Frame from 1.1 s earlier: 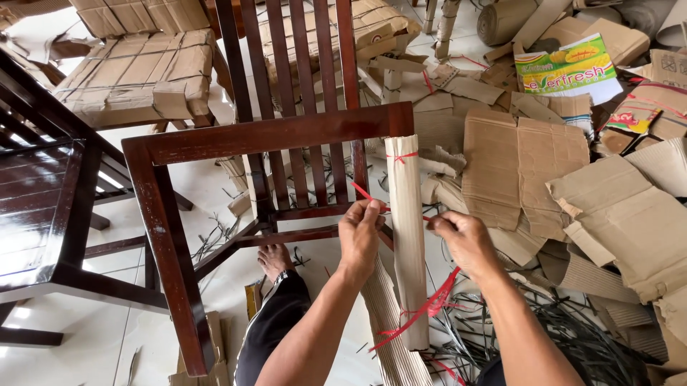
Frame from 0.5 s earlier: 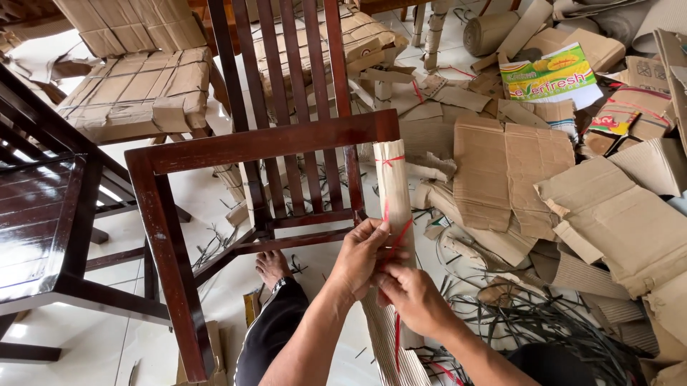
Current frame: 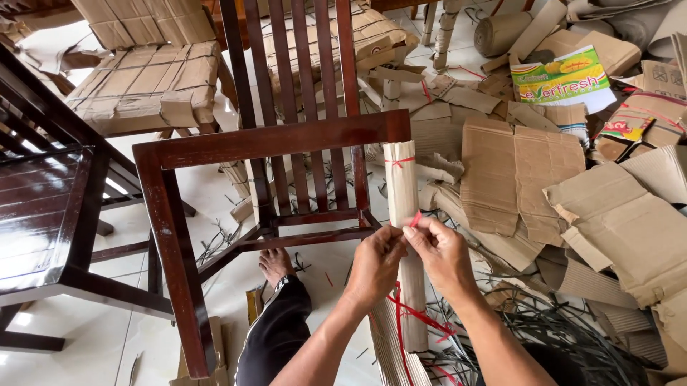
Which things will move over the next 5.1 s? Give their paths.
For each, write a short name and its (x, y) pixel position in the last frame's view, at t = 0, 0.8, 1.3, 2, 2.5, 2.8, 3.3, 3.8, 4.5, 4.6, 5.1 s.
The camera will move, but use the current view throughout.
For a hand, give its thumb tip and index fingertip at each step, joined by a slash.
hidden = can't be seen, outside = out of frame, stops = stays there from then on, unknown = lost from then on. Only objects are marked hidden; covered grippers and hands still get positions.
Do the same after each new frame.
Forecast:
red plastic string: (403, 284) (398, 284) (397, 284) (398, 291) (393, 292) (394, 280) (395, 278) (385, 284) (386, 259) (385, 256) (374, 295)
left hand: (408, 237)/(410, 243) (410, 231)/(412, 240) (396, 230)/(394, 224) (412, 246)/(412, 236) (410, 238)/(410, 246) (404, 224)/(406, 227) (406, 229)/(405, 224) (388, 224)/(394, 229) (379, 195)/(380, 218) (380, 195)/(381, 217) (378, 225)/(377, 226)
right hand: (405, 231)/(402, 225) (429, 244)/(424, 237) (417, 240)/(413, 236) (430, 225)/(424, 231) (432, 231)/(425, 238) (436, 226)/(428, 225) (426, 218)/(424, 226) (383, 230)/(383, 248) (432, 192)/(428, 211) (437, 191)/(433, 207) (415, 227)/(413, 241)

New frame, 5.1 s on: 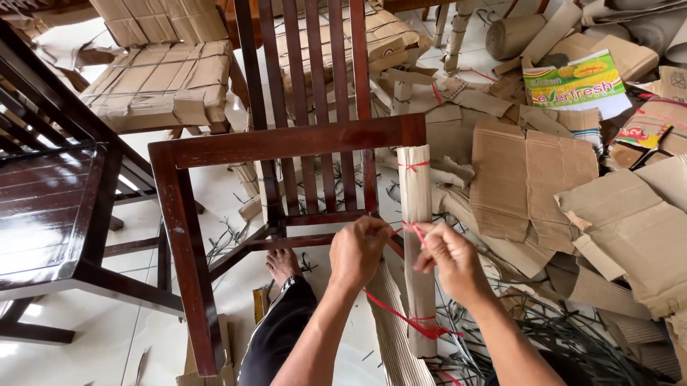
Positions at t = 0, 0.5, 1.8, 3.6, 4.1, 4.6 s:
red plastic string: (384, 302) (388, 304) (392, 300) (406, 227) (394, 282) (388, 268)
left hand: (390, 231)/(388, 232) (403, 240)/(403, 238) (407, 241)/(400, 223) (398, 236)/(400, 232) (393, 236)/(397, 239) (398, 237)/(400, 250)
right hand: (429, 234)/(426, 249) (402, 261)/(412, 263) (423, 225)/(419, 232) unknown

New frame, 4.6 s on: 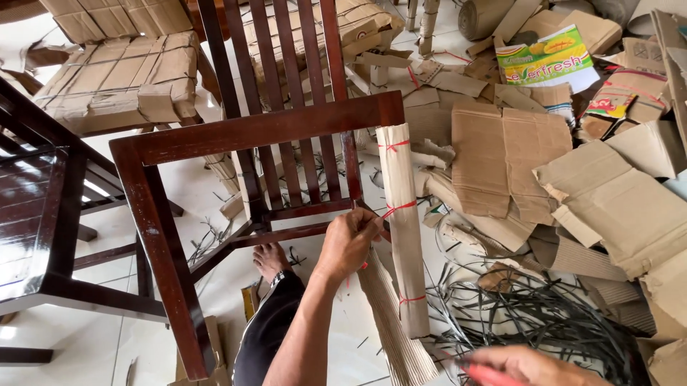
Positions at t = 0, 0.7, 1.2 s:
red plastic string: (370, 252) (360, 273) (342, 267)
red-handled scissors: (478, 371) (432, 261) (432, 308)
left hand: (379, 221)/(381, 234) (378, 224)/(383, 238) (350, 221)/(356, 226)
right hand: (482, 363)/(459, 362) (447, 277)/(422, 253) (433, 312)/(414, 299)

